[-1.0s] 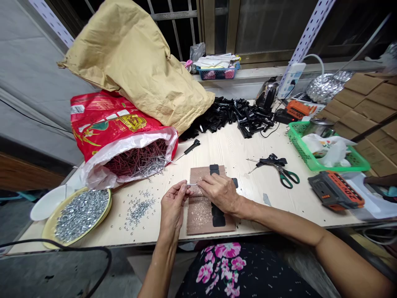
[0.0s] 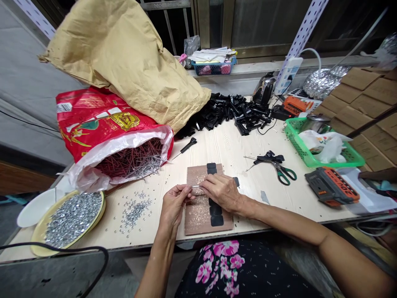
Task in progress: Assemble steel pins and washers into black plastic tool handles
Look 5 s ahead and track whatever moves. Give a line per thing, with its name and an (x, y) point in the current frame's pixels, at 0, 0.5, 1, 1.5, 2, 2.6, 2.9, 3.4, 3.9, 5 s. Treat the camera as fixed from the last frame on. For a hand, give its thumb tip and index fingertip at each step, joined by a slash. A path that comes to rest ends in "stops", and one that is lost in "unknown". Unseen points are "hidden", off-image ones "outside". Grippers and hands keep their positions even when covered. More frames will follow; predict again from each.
black plastic handle with steel pin: (215, 184) (216, 184) (217, 184) (220, 183) (220, 185) (220, 185) (219, 185) (220, 185) (224, 184) (225, 183)
left hand: (192, 187)/(189, 188) (192, 185)/(191, 185) (195, 184)/(194, 183) (198, 185)/(196, 184) (199, 186)/(196, 187) (199, 186)/(196, 187) (199, 186)/(196, 188) (199, 186)/(197, 189) (200, 186)/(198, 190) (204, 186)/(200, 190)

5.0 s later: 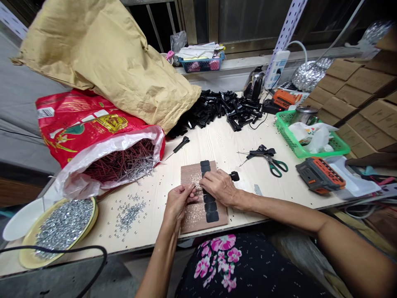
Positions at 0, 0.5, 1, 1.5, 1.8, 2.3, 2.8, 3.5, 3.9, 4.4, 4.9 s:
black plastic handle with steel pin: (218, 180) (220, 180) (219, 182) (216, 183) (222, 181) (202, 188) (191, 189) (199, 193) (198, 191) (200, 187) (204, 183)
left hand: (197, 184)/(194, 189) (198, 183)/(196, 187) (197, 183)/(195, 188) (196, 183)/(194, 187) (176, 188)/(177, 191) (156, 218)/(159, 219) (144, 228)/(150, 229) (131, 199)/(136, 200) (154, 193)/(154, 195) (170, 189)/(170, 188) (174, 187)/(174, 184)
right hand: (203, 183)/(204, 185) (204, 183)/(205, 183) (203, 184)/(204, 184) (202, 184)/(203, 186) (202, 186)/(202, 188) (183, 193)/(184, 194) (171, 194)/(171, 195) (181, 196)/(180, 197) (179, 195)/(175, 193) (182, 189)/(179, 188) (185, 186)/(183, 185)

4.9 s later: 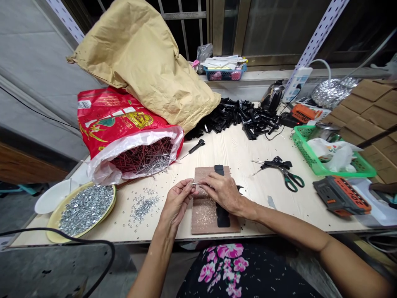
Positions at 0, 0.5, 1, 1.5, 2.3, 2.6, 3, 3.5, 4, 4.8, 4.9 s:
black plastic handle with steel pin: (221, 185) (226, 183) (224, 186) (224, 185) (245, 176) (247, 166) (249, 171) (248, 184) (276, 176) stops
black plastic handle with steel pin: (196, 147) (196, 147) (196, 147) (196, 147) (196, 147) (196, 147) (196, 147) (196, 147) (196, 147) (219, 156) (221, 162)
left hand: (194, 185)/(192, 182) (196, 184)/(196, 184) (196, 184)/(196, 184) (197, 184)/(197, 185) (204, 172)/(210, 175) (205, 176)/(208, 179) (207, 180)/(209, 187) (207, 181)/(210, 188) (203, 182)/(209, 188) (165, 205)/(169, 203) (165, 205)/(168, 204)
right hand: (203, 185)/(200, 184) (204, 185)/(205, 186) (205, 185)/(206, 187) (205, 187)/(205, 188) (226, 176)/(225, 177) (228, 167)/(228, 168) (228, 182)/(230, 184) (228, 191)/(231, 196) (228, 158)/(228, 158) (208, 158)/(204, 157) (212, 165)/(206, 163)

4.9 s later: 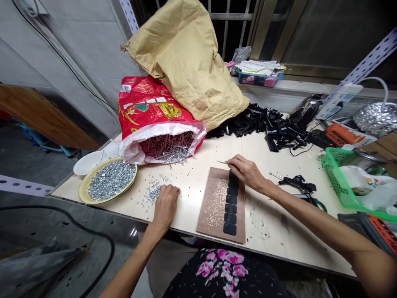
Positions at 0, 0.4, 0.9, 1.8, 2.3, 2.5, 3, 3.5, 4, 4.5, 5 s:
black plastic handle with steel pin: (239, 166) (225, 186) (227, 190) (229, 189) (232, 188) (233, 188) (236, 188) (236, 189) (251, 190) (258, 205) (260, 186)
left hand: (177, 193)/(180, 193) (180, 193)/(184, 190) (182, 192)/(184, 194) (203, 181)/(200, 180) (209, 180)/(206, 177) (212, 180)/(208, 179) (215, 183)/(211, 181) (216, 183)/(212, 182) (221, 178)/(223, 177) (216, 180)/(215, 176) (219, 182)/(217, 177)
right hand: (231, 166)/(225, 164) (218, 185)/(210, 182) (220, 190)/(211, 187) (215, 188)/(209, 182) (220, 185)/(216, 185) (220, 184)/(219, 186) (219, 185)/(222, 187) (223, 186)/(222, 187) (239, 185)/(237, 185) (244, 202)/(244, 209) (246, 191)/(245, 198)

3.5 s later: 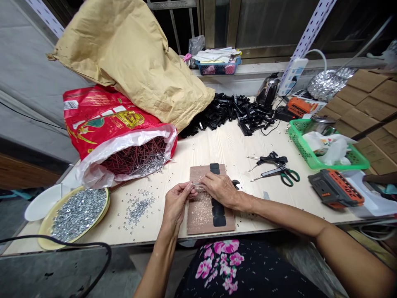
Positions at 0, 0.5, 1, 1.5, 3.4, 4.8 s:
black plastic handle with steel pin: (217, 183) (232, 180) (241, 191) (240, 173) hidden hidden
small bunch of black handles with pins: (272, 159) (272, 159) (272, 159) (272, 159) (264, 127) hidden
green-handled scissors: (285, 173) (285, 173) (285, 173) (285, 173) (285, 173) (290, 153)
left hand: (194, 184)/(192, 184) (198, 178)/(202, 176) (196, 181)/(195, 176) (198, 182)/(197, 177) unknown
right hand: (203, 184)/(204, 186) (218, 180)/(216, 180) (226, 194)/(228, 200) (226, 182)/(228, 189) (268, 133)/(266, 128) (284, 154)/(280, 153)

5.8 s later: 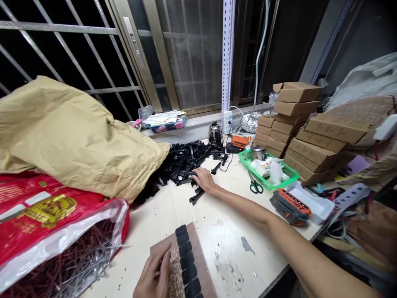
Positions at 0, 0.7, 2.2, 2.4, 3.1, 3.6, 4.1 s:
bundle of empty black plastic handles: hidden (167, 209) (170, 218) (175, 215) (167, 214) (152, 230) (160, 233)
left hand: (171, 247)/(171, 241) (178, 207)/(181, 204) (183, 213)/(183, 210) (185, 210)/(186, 207) (180, 211)/(177, 205) (170, 227)/(164, 222) (169, 249)/(164, 239)
right hand: (193, 177)/(192, 173) (187, 218)/(181, 210) (195, 185)/(193, 181) (190, 198)/(187, 194) (199, 186)/(199, 177) (168, 250)/(161, 215) (148, 257)/(151, 242)

